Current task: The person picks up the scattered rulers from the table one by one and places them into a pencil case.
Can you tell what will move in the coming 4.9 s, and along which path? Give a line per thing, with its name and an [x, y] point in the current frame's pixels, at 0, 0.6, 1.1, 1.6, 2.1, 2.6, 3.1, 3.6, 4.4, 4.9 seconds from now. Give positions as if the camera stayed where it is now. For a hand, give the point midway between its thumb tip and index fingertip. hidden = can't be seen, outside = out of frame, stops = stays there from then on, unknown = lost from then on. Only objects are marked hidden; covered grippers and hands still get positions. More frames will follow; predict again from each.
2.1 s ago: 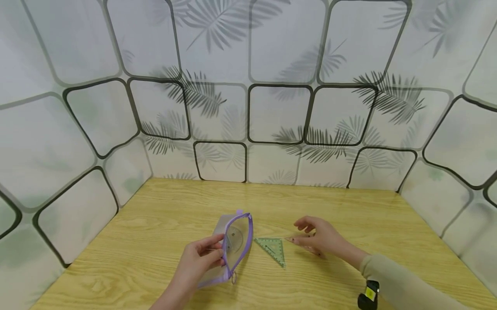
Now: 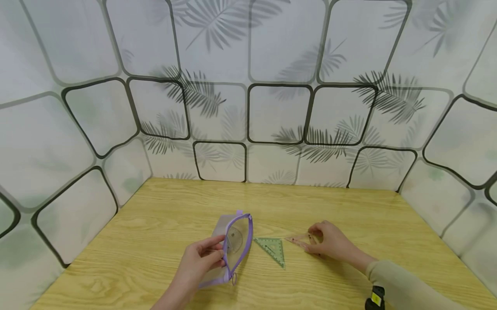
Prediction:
clear pink triangle ruler: [304, 241] [305, 241] [304, 240] [302, 239] [301, 239] [302, 240] [302, 240] [302, 235] [298, 232] [289, 229]
right hand: [306, 241] [305, 240] [305, 238] [306, 237] [305, 238] [307, 236] [307, 237] [307, 232] [302, 227] [295, 223]

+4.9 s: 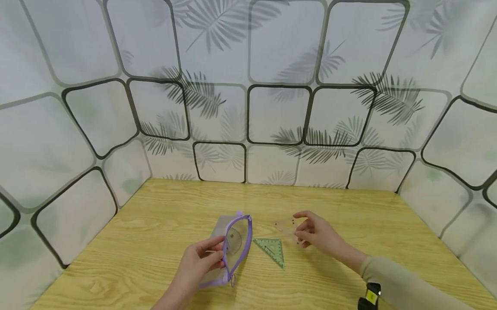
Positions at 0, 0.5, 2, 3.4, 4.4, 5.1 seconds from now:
clear pink triangle ruler: [289, 229] [278, 227] [256, 230] [235, 234] [232, 242] [232, 241]
right hand: [294, 224] [284, 223] [261, 225] [242, 229] [248, 229] [257, 230]

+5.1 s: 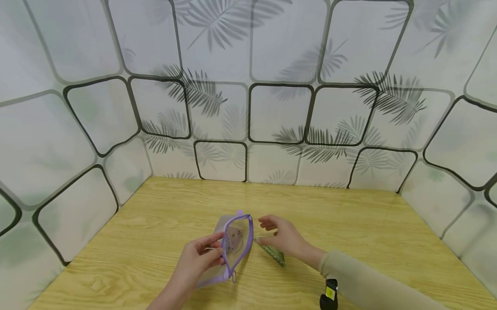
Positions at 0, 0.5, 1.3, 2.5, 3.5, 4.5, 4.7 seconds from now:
right hand: [258, 229] [263, 231] [268, 238] [271, 246] [272, 247] [277, 241] [279, 240]

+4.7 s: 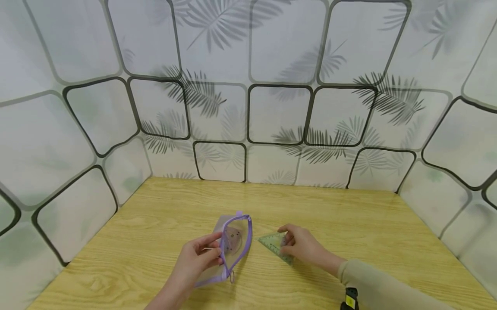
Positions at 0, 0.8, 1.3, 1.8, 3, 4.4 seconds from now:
green triangle ruler: [276, 245] [276, 245] [277, 242] [276, 240] [271, 239] [254, 233]
right hand: [278, 240] [279, 238] [281, 238] [281, 237] [276, 233] [259, 223]

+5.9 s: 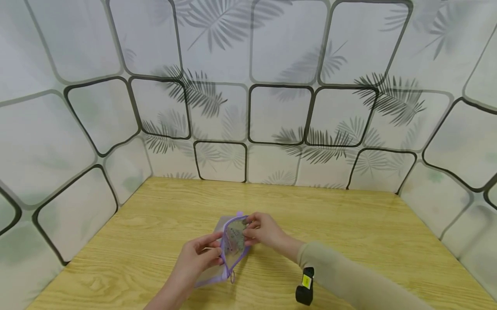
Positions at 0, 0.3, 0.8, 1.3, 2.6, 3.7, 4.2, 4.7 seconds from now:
purple mesh pencil case: [228, 248] [228, 248] [228, 249] [228, 249] [230, 250] [233, 256] [234, 258] hidden
green triangle ruler: [238, 236] [236, 237] [234, 239] [233, 240] [231, 242] [228, 237] [228, 238] hidden
left hand: [221, 242] [222, 242] [222, 242] [222, 242] [226, 241] [242, 254] [249, 255] unknown
right hand: [245, 228] [243, 229] [241, 231] [239, 233] [247, 228] [272, 230] [284, 235] unknown

